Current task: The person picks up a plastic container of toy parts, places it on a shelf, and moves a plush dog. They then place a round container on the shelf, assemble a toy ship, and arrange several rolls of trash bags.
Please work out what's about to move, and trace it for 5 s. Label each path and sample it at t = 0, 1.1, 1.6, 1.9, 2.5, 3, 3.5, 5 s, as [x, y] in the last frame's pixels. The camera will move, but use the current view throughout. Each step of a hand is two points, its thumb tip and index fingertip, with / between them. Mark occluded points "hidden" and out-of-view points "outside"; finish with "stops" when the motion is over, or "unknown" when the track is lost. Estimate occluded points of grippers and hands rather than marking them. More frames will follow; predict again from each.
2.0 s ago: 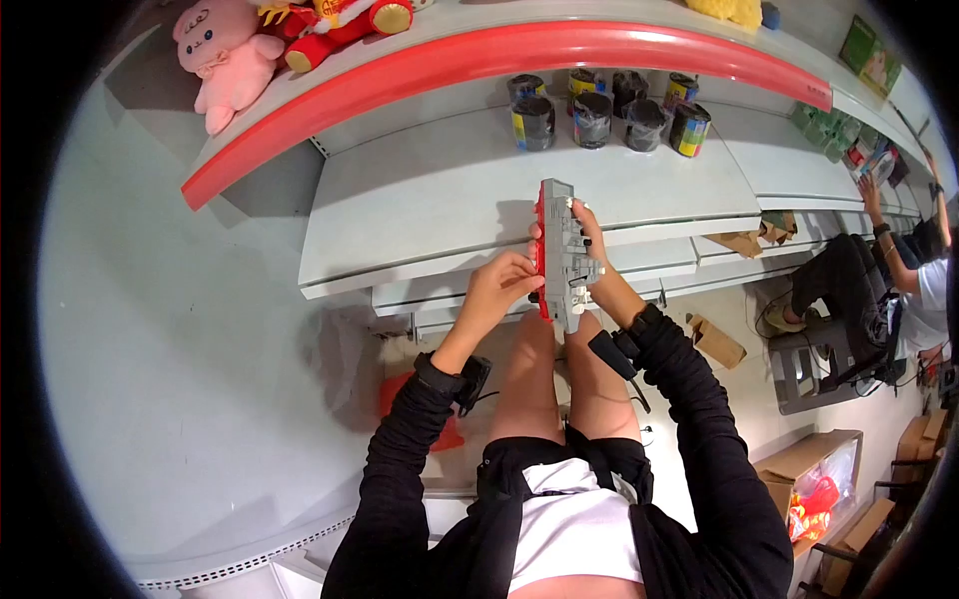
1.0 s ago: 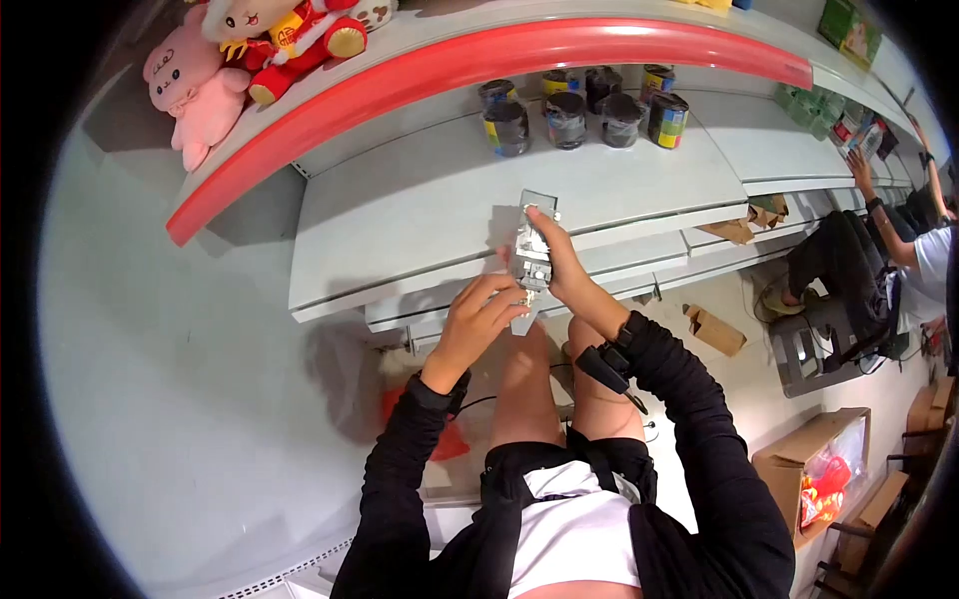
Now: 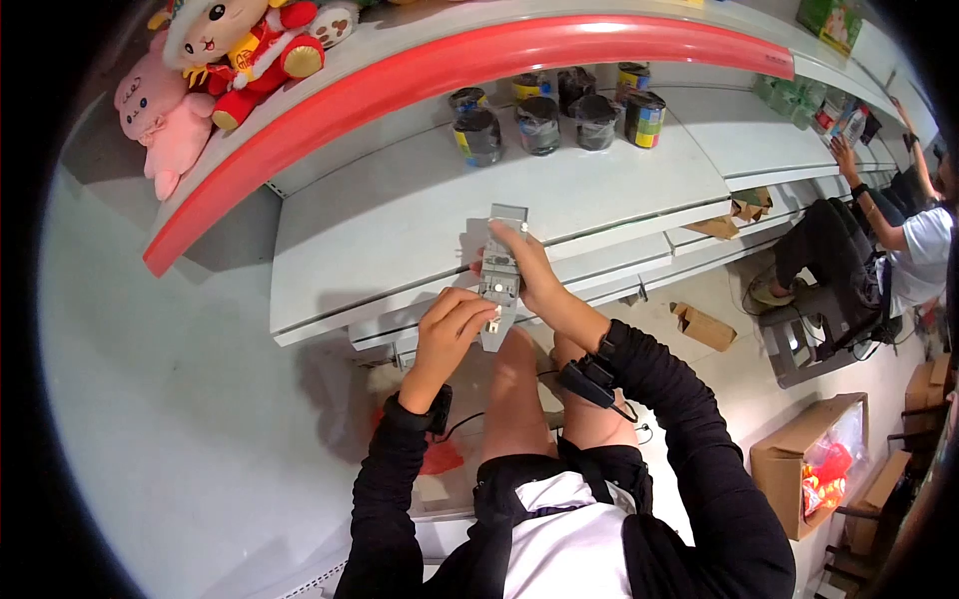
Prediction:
left hand: [491, 314]/[489, 305] [475, 305]/[472, 300] [471, 312]/[470, 305] [472, 313]/[471, 306] [474, 323]/[472, 318] [480, 325]/[479, 321] [483, 327]/[483, 322] [484, 328]/[488, 322]

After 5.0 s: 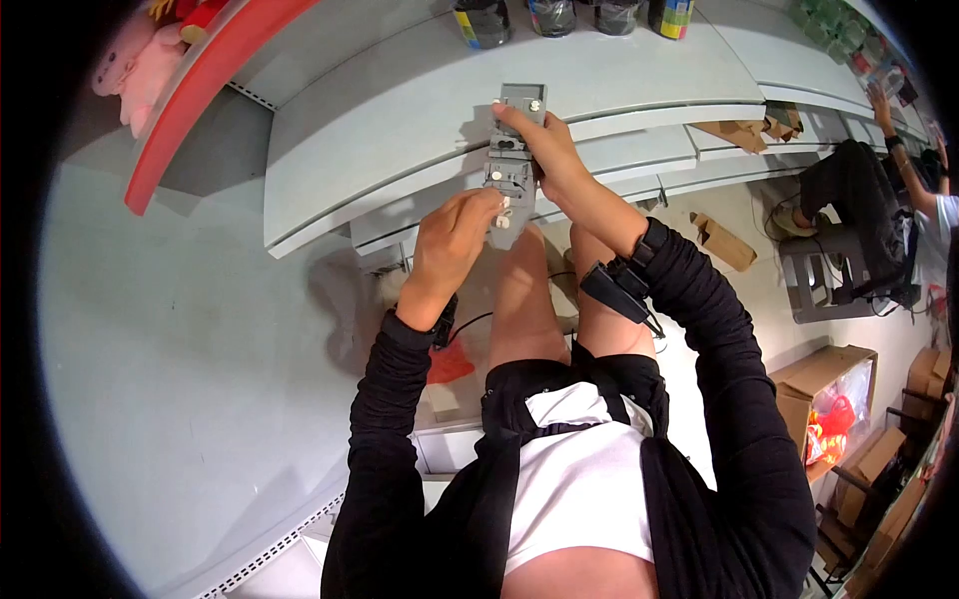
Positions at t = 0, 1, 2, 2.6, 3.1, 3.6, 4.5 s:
gray and red toy ship: [512, 165] [514, 99] [236, 19] hidden hidden hidden hidden
left hand: [489, 209]/[493, 200] [495, 100]/[484, 80] unknown
right hand: [502, 106]/[502, 117] [500, 46]/[492, 73] unknown

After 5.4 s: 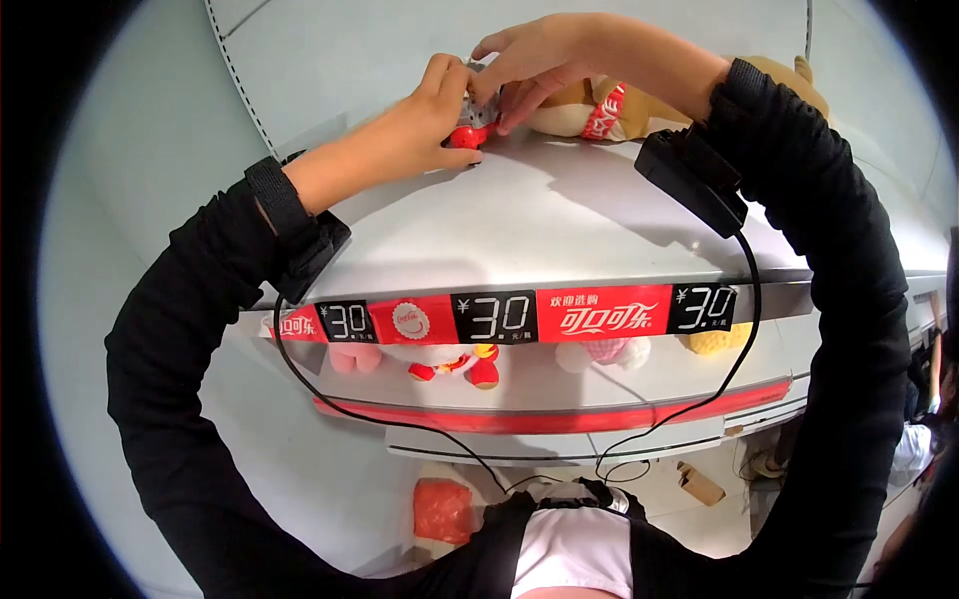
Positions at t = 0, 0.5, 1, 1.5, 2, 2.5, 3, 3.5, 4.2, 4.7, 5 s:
gray and red toy ship: [474, 111] [467, 111] [466, 110] [465, 110] [476, 144] hidden hidden hidden hidden hidden hidden
left hand: [474, 146]/[477, 83] [461, 148]/[469, 71] [409, 141]/[404, 104] [396, 149]/[394, 113] [360, 171]/[380, 91] [473, 470]/[500, 462] [508, 451]/[512, 448] [483, 459]/[483, 459] [507, 436]/[505, 430] [526, 374]/[529, 373] [544, 379]/[545, 378]
right hand: [484, 105]/[485, 83] [463, 144]/[474, 72] [443, 140]/[463, 59] [444, 140]/[461, 59] [544, 137]/[529, 49] [715, 469]/[692, 425] [649, 463]/[652, 449] [626, 460]/[628, 453] [631, 444]/[631, 446] [632, 390]/[624, 392] [642, 403]/[635, 402]

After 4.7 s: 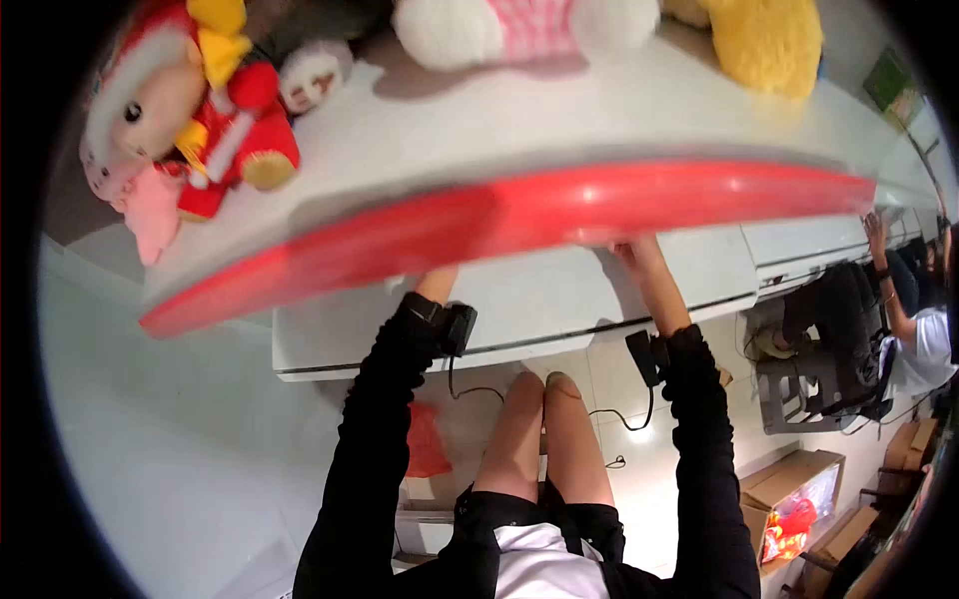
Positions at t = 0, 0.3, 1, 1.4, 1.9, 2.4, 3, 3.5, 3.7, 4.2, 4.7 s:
black trash bag roll with colorful label: hidden [514, 213] [514, 213] [514, 213] [522, 218] [520, 219] [510, 251] [503, 289] [502, 299] stops
black trash bag roll with colorful label: hidden [691, 204] [686, 204] [683, 200] [683, 200] [685, 203] [683, 223] [668, 254] [661, 266] stops
left hand: [434, 209]/[441, 208] [459, 206]/[462, 205] [536, 182]/[522, 140] [535, 176]/[528, 150] [532, 164]/[522, 149] [535, 197]/[526, 166] [526, 222]/[518, 184] [518, 253]/[513, 214] [518, 262]/[513, 226] stops
right hand: [615, 215]/[603, 218] [638, 231]/[624, 230] [668, 208]/[678, 158] [676, 202]/[675, 160] [672, 193]/[676, 154] [674, 202]/[677, 155] [673, 220]/[680, 174] [659, 253]/[663, 210] [652, 263]/[654, 223] stops

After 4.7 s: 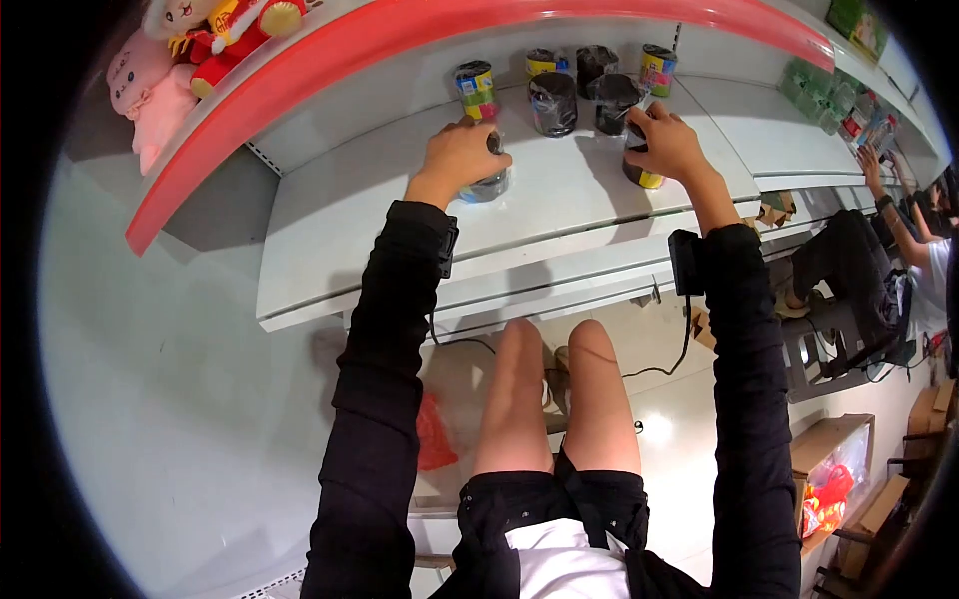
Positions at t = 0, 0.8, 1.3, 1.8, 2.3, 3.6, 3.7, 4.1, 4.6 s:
black trash bag roll with colorful label: [484, 171] [485, 172] [484, 173] [486, 173] [485, 169] [284, 138] [181, 24] hidden hidden
black trash bag roll with colorful label: [644, 157] [644, 157] [643, 158] [644, 159] [645, 157] outside hidden hidden hidden
left hand: [504, 162]/[493, 135] [502, 160]/[492, 134] [503, 161]/[493, 134] [503, 160]/[493, 133] [503, 164]/[493, 133] [235, 164]/[304, 35] unknown
right hand: [634, 158]/[631, 120] [632, 154]/[629, 118] [633, 154]/[631, 119] [635, 152]/[631, 117] [635, 156]/[631, 119] outside unknown

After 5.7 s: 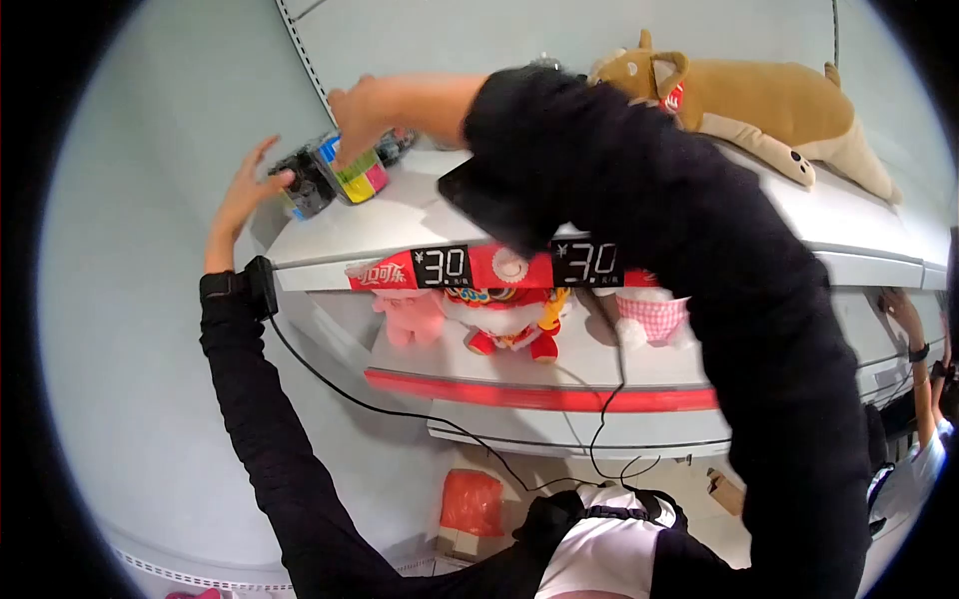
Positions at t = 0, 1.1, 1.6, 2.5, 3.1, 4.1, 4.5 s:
black trash bag roll with colorful label: hidden hidden hidden [659, 376] [650, 390] [644, 416] [638, 420]
black trash bag roll with colorful label: hidden hidden hidden [687, 375] [677, 394] [666, 419] [669, 417]
left hand: [285, 174]/[275, 139] [611, 447]/[622, 447] [624, 403]/[629, 403] [665, 374]/[660, 344] [656, 397]/[658, 361] [643, 425]/[648, 391] [650, 422]/[636, 397]
right hand: [339, 172]/[341, 133] [710, 452]/[710, 448] [689, 387]/[689, 379] [676, 379]/[692, 354] [668, 395]/[682, 369] [664, 431]/[676, 400] [650, 422]/[675, 411]

